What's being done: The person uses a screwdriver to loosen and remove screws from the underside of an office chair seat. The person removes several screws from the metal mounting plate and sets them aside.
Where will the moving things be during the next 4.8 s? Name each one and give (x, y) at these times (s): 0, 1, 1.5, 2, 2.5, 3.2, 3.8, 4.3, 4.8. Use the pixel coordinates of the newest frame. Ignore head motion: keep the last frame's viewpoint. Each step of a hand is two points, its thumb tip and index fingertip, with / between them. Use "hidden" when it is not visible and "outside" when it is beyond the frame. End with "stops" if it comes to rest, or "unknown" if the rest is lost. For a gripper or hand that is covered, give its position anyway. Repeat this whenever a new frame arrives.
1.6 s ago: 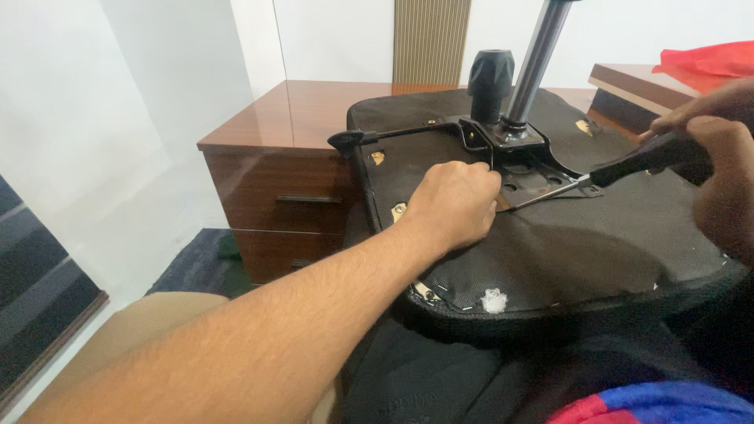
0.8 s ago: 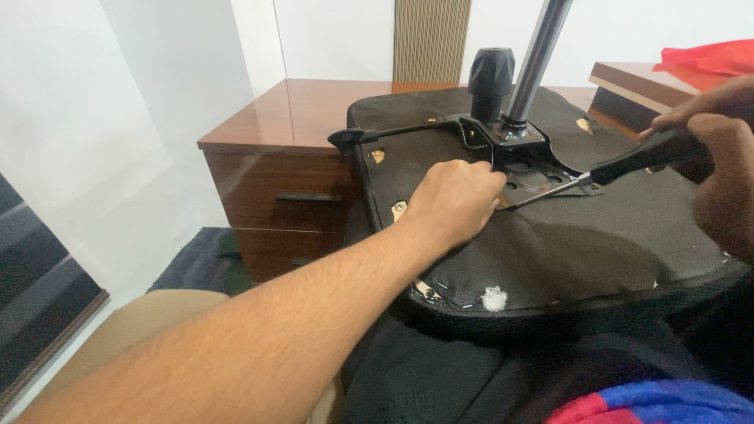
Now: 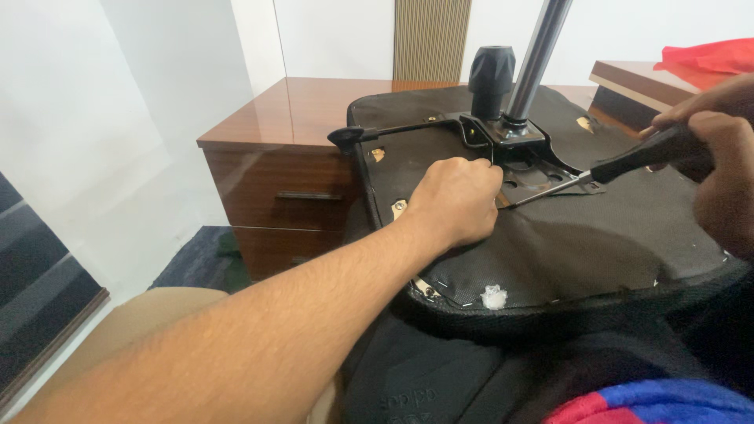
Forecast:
black-handled screwdriver: (619, 166) (596, 158) (584, 148) (579, 140) (582, 140) (583, 138) (584, 138) (586, 132) (590, 137)
right hand: (701, 125)/(679, 119) (648, 111)/(637, 119) (621, 107)/(636, 76) (613, 99)/(641, 58) (620, 99)/(641, 70) (639, 92)/(672, 48) (662, 84)/(654, 67) (641, 98)/(660, 40) (651, 98)/(647, 73)

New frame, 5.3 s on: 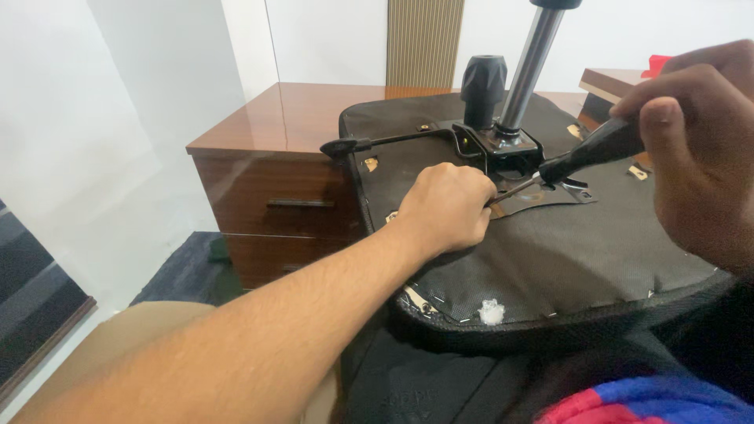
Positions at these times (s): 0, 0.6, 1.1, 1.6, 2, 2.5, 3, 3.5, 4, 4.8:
right hand: (645, 112)/(633, 99) (635, 125)/(633, 105) (673, 118)/(634, 117) (642, 128)/(661, 100) (658, 118)/(645, 108) (630, 141)/(639, 93) (631, 143)/(631, 114) (652, 123)/(658, 94) (645, 125)/(656, 95) (655, 115)/(660, 95)

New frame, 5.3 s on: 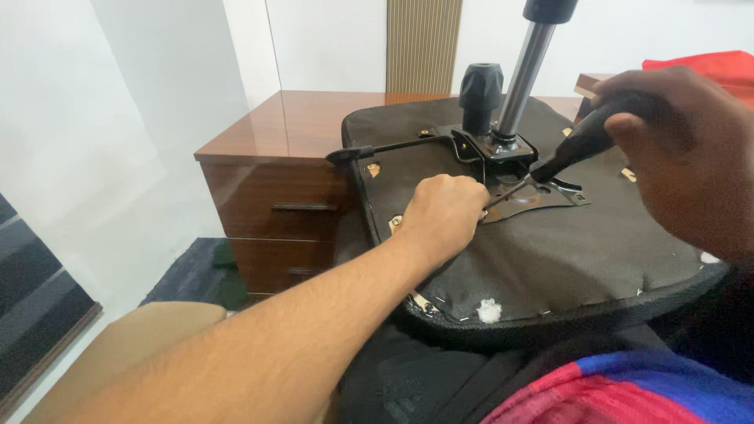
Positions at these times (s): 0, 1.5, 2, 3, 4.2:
right hand: (609, 116)/(612, 92) (602, 108)/(607, 89) (592, 110)/(602, 82) (602, 106)/(615, 69) (587, 122)/(600, 81)

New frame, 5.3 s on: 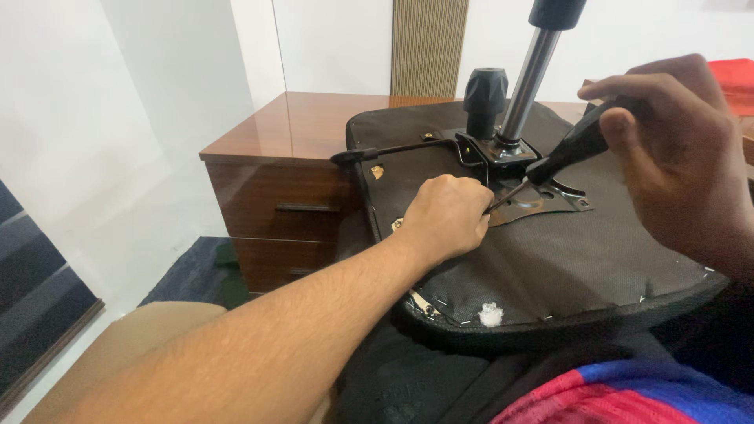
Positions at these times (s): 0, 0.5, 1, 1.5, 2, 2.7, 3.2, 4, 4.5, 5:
right hand: (603, 116)/(599, 94) (617, 127)/(603, 99) (610, 123)/(600, 104) (601, 122)/(612, 89) (615, 126)/(607, 114) (601, 135)/(614, 92) (620, 119)/(596, 98) (603, 127)/(618, 89) (604, 134)/(600, 112) (592, 128)/(596, 93)

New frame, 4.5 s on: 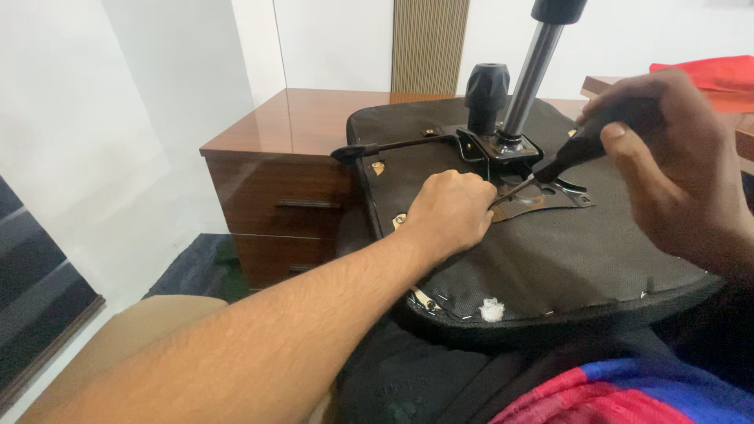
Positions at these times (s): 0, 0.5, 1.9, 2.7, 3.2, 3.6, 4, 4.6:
right hand: (609, 131)/(604, 108) (596, 124)/(601, 88) (608, 117)/(604, 84) (620, 119)/(603, 109) (603, 124)/(618, 88) (630, 110)/(606, 98) (628, 112)/(599, 109) (607, 122)/(613, 86)

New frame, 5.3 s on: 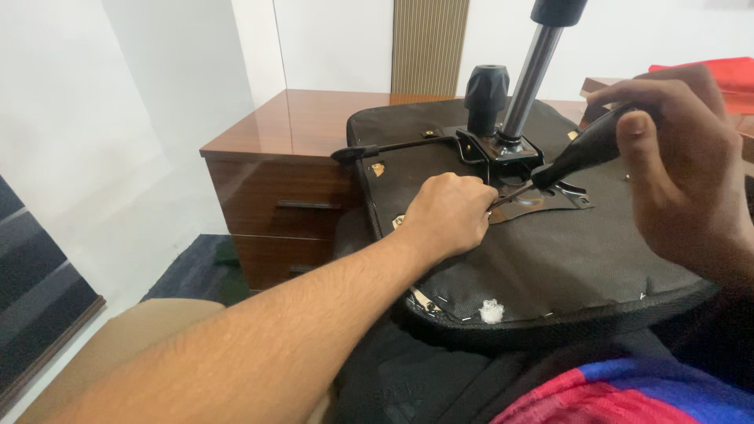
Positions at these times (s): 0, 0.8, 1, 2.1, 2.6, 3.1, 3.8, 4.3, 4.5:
black-handled screwdriver: (569, 159) (566, 159) (568, 163) (566, 148) (560, 149) (556, 143) stops
right hand: (620, 113)/(606, 103) (621, 126)/(610, 106) (628, 123)/(614, 115) (621, 105)/(606, 87) (600, 115)/(602, 79) (604, 105)/(594, 77) (591, 125)/(596, 82) (607, 106)/(599, 73) (596, 112)/(597, 81)

